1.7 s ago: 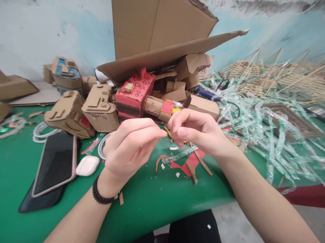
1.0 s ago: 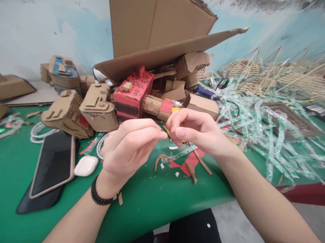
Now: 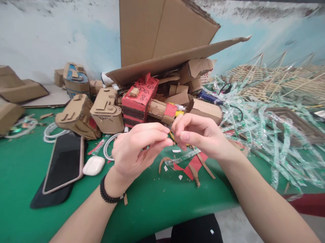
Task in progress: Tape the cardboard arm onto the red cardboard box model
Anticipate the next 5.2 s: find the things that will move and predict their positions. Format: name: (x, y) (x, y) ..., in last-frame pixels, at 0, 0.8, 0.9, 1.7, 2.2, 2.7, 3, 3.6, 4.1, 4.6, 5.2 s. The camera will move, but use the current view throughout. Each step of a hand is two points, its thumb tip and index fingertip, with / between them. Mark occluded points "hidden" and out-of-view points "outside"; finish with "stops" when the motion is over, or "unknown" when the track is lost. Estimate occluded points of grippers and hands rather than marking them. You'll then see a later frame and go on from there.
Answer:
left hand: (171, 142)/(167, 139) (155, 127)/(155, 124) (159, 125)/(152, 121) (157, 120)/(155, 123) (162, 125)/(157, 128) (169, 157)/(162, 148) (171, 157)/(165, 146) (173, 155)/(165, 146) (175, 152)/(166, 145) (175, 156)/(165, 147) (174, 149)/(164, 142)
right hand: (177, 136)/(178, 137) (173, 132)/(175, 134) (173, 131)/(175, 134) (173, 133)/(174, 134) (176, 129)/(176, 132) (179, 150)/(181, 153) (175, 152)/(176, 153) (174, 153)/(177, 152) (172, 152)/(175, 148) (173, 156)/(177, 152) (171, 149)/(175, 144)

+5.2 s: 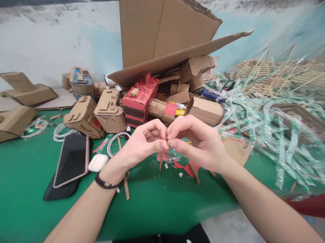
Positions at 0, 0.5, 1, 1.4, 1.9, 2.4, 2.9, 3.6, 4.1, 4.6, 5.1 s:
small cardboard piece: hidden hidden (167, 133) (167, 136) (166, 142) (167, 139) (167, 141) (172, 132) hidden hidden hidden
left hand: (171, 146)/(163, 140) (166, 137)/(162, 138) (169, 134)/(162, 136) (172, 145)/(161, 137) (173, 156)/(162, 142) (174, 152)/(162, 138) (174, 152)/(161, 142) (177, 143)/(161, 140) (106, 98)/(103, 100) (145, 115)/(128, 90) (144, 114)/(135, 94)
right hand: (168, 146)/(172, 142) (170, 140)/(162, 138) (167, 138)/(168, 136) (168, 141)/(169, 143) (171, 146)/(173, 148) (168, 144)/(172, 144) (167, 145)/(170, 147) (167, 138)/(175, 137) (167, 118)/(175, 123) (165, 104)/(164, 106) (164, 104)/(163, 108)

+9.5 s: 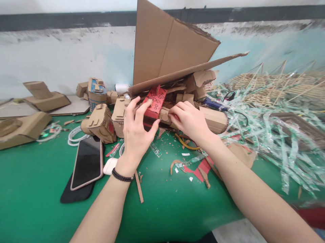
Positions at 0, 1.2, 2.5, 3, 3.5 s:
right hand: (171, 114)/(170, 116) (174, 118)/(171, 120) (170, 112)/(169, 110) (177, 111)/(171, 111) (175, 116)/(169, 118)

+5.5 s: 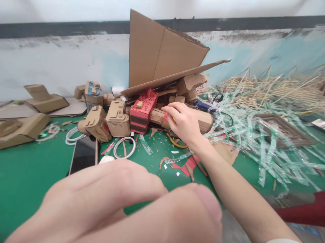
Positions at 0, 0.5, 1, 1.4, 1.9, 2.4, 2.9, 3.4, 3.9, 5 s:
white tape roll: (124, 148) (124, 148) (124, 148) (124, 148) (124, 148) (124, 148) (125, 147) (160, 135) (162, 112) (143, 106)
right hand: (168, 114)/(161, 112) (168, 114)/(161, 110) (159, 121)/(158, 124) (157, 145)/(154, 150) (162, 134)/(158, 140) (161, 130)/(156, 136) (157, 125)/(150, 124) (172, 113)/(161, 111) (174, 108)/(168, 103) (176, 121)/(175, 108)

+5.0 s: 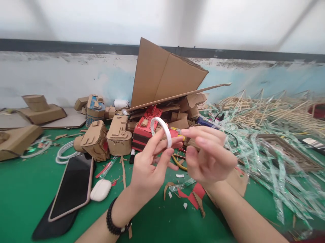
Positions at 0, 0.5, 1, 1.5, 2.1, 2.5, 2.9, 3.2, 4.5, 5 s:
white tape roll: (161, 133) (156, 131) (159, 131) (161, 135) (160, 132) (162, 136) (161, 137) (164, 138) (148, 134) (139, 134)
yellow-handled scissors: (179, 161) (179, 161) (179, 161) (179, 161) (179, 161) (179, 161) (179, 161) (179, 161) (186, 160) hidden
left hand: (172, 151)/(169, 127) (169, 149)/(168, 124) (167, 150)/(170, 128) (168, 151)/(173, 133) (165, 146)/(170, 137) (167, 147)/(170, 139) (166, 147)/(171, 140) (168, 148)/(171, 141) (161, 143)/(163, 134) (157, 143)/(158, 134)
right hand: (191, 146)/(198, 138) (179, 152)/(174, 150) (177, 144)/(172, 142) (174, 148)/(173, 147) (185, 146)/(191, 140) (175, 149)/(176, 148) (173, 145)/(172, 145) (181, 141)/(179, 138) (190, 158)/(191, 150) unknown

